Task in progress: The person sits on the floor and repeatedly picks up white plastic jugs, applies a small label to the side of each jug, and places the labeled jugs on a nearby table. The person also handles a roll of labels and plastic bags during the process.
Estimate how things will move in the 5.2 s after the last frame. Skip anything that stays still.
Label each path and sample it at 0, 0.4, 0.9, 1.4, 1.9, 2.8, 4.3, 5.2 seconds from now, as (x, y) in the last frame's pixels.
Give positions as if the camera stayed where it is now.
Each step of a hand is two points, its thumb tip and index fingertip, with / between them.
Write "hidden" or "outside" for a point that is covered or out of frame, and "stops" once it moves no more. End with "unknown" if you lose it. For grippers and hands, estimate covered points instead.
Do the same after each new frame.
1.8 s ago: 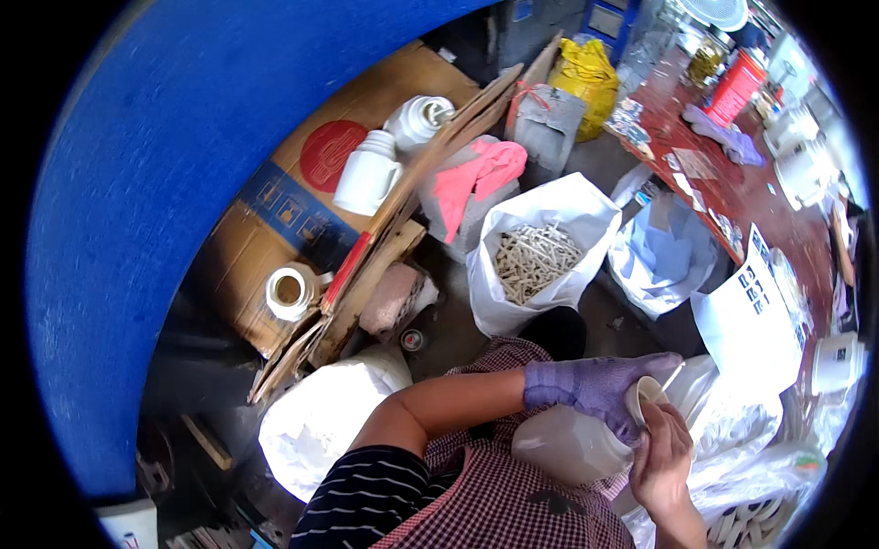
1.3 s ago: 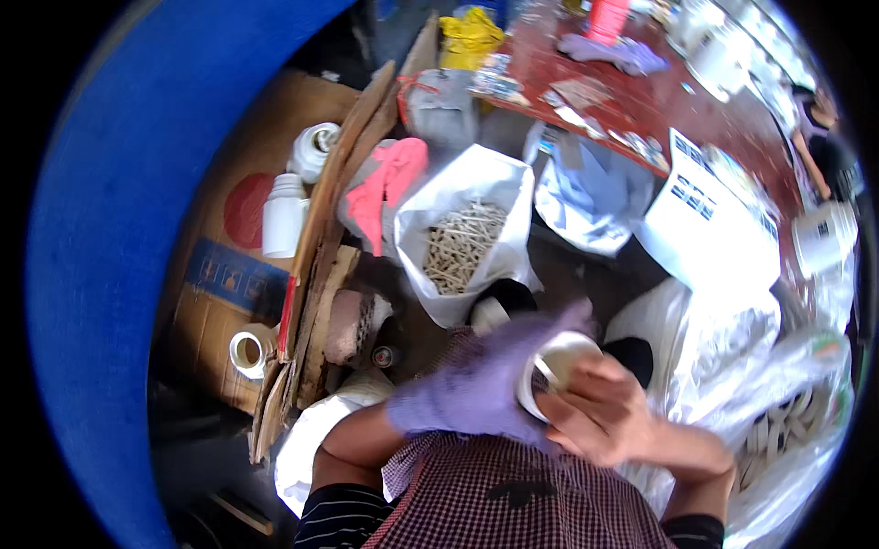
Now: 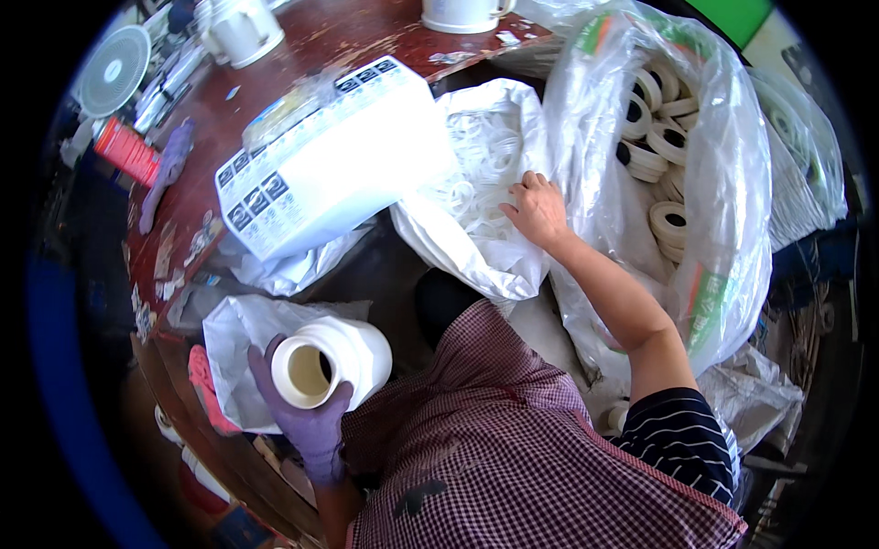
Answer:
white plastic jug: (336, 362) (318, 376) (339, 373) (350, 378) (344, 348) (327, 357) (371, 408) (390, 383)
black and white label: (276, 194) (276, 194) (276, 194) (276, 194) (276, 194) (276, 194) (284, 192) (394, 380)
white threaded jug base: hidden hidden hidden hidden (641, 162) (336, 307) (418, 457) (433, 437)
translucent gasket ring: hidden (509, 181) (336, 381) hidden hidden hidden hidden hidden
left hand: (345, 387)/(255, 346) (359, 388)/(261, 358) (386, 381)/(317, 347) (399, 387)/(341, 356) (261, 364)/(261, 334) (293, 400)/(308, 364) (311, 354)/(323, 326) (333, 334)/(339, 317)
right hand: (507, 205)/(519, 201) (492, 182)/(503, 178) (357, 396)/(332, 397) (390, 388)/(386, 390) (619, 197)/(615, 187) (362, 346)/(337, 307) (291, 167)/(285, 161) (406, 364)/(394, 351)

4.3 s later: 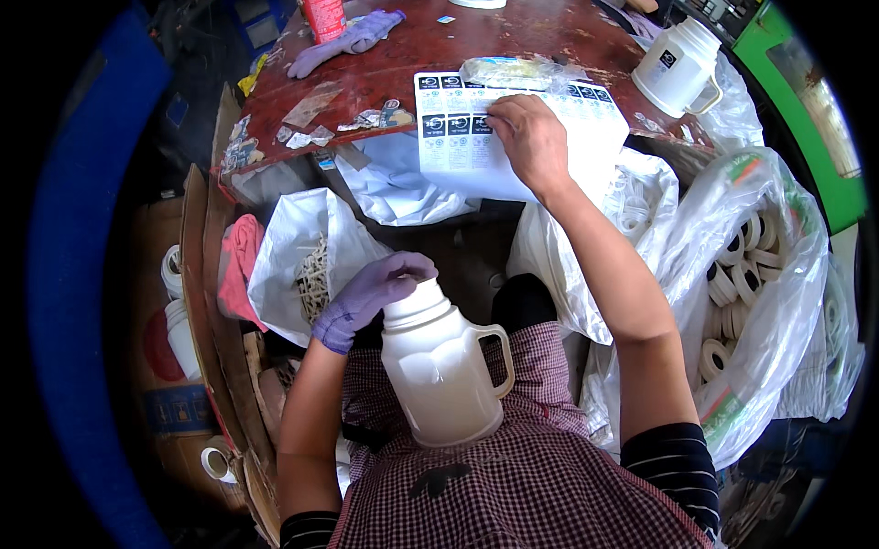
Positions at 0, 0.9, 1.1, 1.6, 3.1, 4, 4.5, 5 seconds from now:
white plastic jug: (439, 368) (451, 356) (451, 356) (452, 360) (456, 364) (740, 182) (670, 61) (598, 8)
black and white label: (482, 135) (496, 353) (476, 370) (468, 379) (469, 382) (667, 178) hidden hidden
white threaded jug base: (459, 434) (462, 422) (464, 421) (466, 422) (467, 429) (658, 241) (649, 94) hidden
left hand: (417, 288)/(432, 270) (428, 282)/(438, 270) (433, 281)/(444, 270) (439, 271)/(447, 270) (447, 279)/(452, 279) (490, 252)/(487, 219) (367, 332)/(375, 318) (261, 351)/(256, 343)
right hand: (494, 118)/(492, 110) (504, 345)/(505, 328) (485, 359)/(484, 345) (475, 371)/(471, 356) (463, 343)/(487, 314) (739, 233)/(732, 228) (673, 69)/(685, 81) (645, 63)/(649, 50)

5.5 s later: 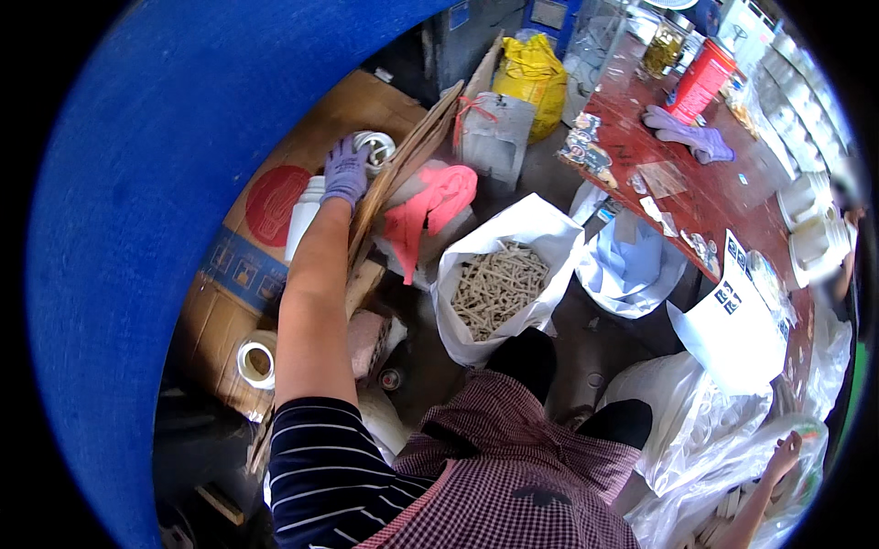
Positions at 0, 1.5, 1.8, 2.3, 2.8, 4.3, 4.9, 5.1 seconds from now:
white plastic jug: (368, 154) (597, 500) (604, 331) (632, 312) (640, 316) (655, 437) (636, 435) (636, 440)
white plastic jug: (805, 200) (805, 200) (805, 200) (807, 198) (793, 162) hidden hidden hidden
translucent gasket ring: hidden hidden hidden hidden hidden (666, 411) (636, 447) (621, 444)
white plastic stick: (376, 151) (467, 349) (420, 233) hidden hidden hidden hidden hidden
left hand: (365, 172)/(364, 146) (577, 482)/(603, 366) (565, 332)/(528, 217) (569, 349)/(562, 249) (583, 346)/(584, 269) (629, 458)/(668, 396) (623, 459)/(643, 403) (617, 464)/(646, 415)
right hand: (792, 436)/(793, 432) (565, 473)/(580, 457) (597, 370)/(589, 338) (796, 203)/(807, 209) (797, 180)/(795, 187) (679, 405)/(680, 394) (622, 471)/(634, 458) (617, 463)/(621, 455)

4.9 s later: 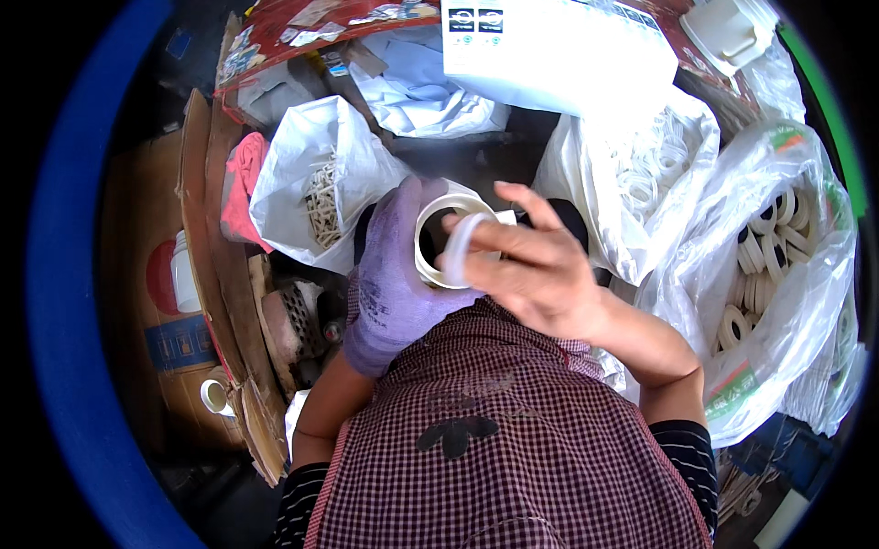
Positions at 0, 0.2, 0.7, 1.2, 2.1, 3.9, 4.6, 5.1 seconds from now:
white plastic jug: (450, 236) (470, 242) (474, 252) (454, 229) (481, 227) (458, 207) (433, 281) (435, 280)
black and white label: (490, 30) (490, 30) (490, 30) (490, 30) (490, 30) (490, 30) (490, 34) (496, 57)
white threaded jug base: hidden hidden hidden hidden (555, 176) (555, 194) (452, 362) (453, 362)
left hand: (487, 271)/(444, 195) (499, 280)/(470, 206) (506, 289)/(484, 214) (421, 218)/(378, 139) (406, 253)/(427, 232) (340, 240)/(343, 211) (394, 207)/(407, 170) (394, 199)/(416, 191)
right hand: (480, 288)/(459, 266) (484, 280)/(467, 269) (488, 274)/(474, 264) (666, 246)/(663, 233) (561, 206)/(564, 155) (587, 165)/(541, 137) (503, 20)/(505, 11) (509, 82)/(508, 74)

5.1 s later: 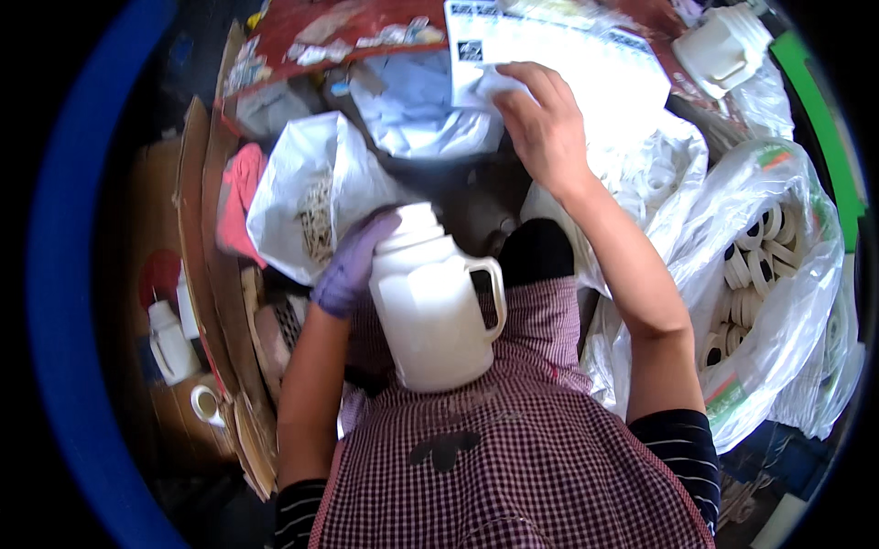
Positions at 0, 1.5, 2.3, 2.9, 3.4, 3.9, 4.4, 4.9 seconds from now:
white plastic jug: (430, 299) (467, 297) (468, 302) (470, 307) (465, 310) (461, 307) (748, 163) (712, 36)
black and white label: (497, 85) (484, 325) (483, 328) (484, 334) (473, 335) (464, 329) (668, 144) hidden
white threaded jug base: (446, 379) (476, 372) (476, 376) (476, 381) (474, 385) (470, 385) (654, 212) hidden
left hand: (391, 219)/(412, 211) (457, 215)/(467, 207) (464, 209)/(463, 217) (474, 215)/(465, 222) (462, 220)/(456, 224) (449, 219)/(439, 221) (491, 170)/(491, 137) (372, 269)/(376, 259)
right hand: (508, 109)/(507, 101) (491, 308)/(493, 297) (491, 310)/(495, 301) (483, 318)/(491, 305) (469, 318)/(482, 293) (498, 354)/(508, 281) (737, 222)/(733, 216) (709, 55)/(717, 60)

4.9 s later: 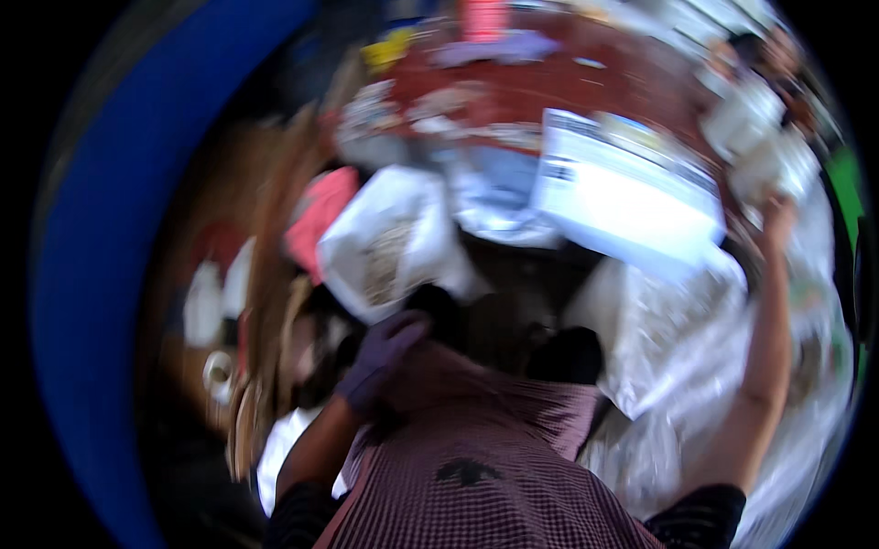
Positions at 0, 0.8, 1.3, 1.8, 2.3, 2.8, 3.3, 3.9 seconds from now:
white plastic jug: (773, 172) (747, 122) stops
white plastic jug: (220, 376) (223, 376) (199, 357) (344, 300) (399, 281) (415, 271) (452, 291) (442, 341)
left hand: (423, 326)/(427, 318) (234, 378)/(212, 366) (203, 358)/(170, 348) (369, 339)/(291, 236) (337, 256)/(337, 233) (384, 306)/(416, 312) (380, 307)/(400, 291) (381, 290)/(392, 259)
right hand: (768, 190)/(774, 195) (759, 203)/(757, 198) (754, 212)/(754, 209) (534, 321)/(511, 306) (532, 339)/(524, 327) (514, 350)/(506, 338) (580, 279)/(579, 272) (574, 163)/(575, 156)

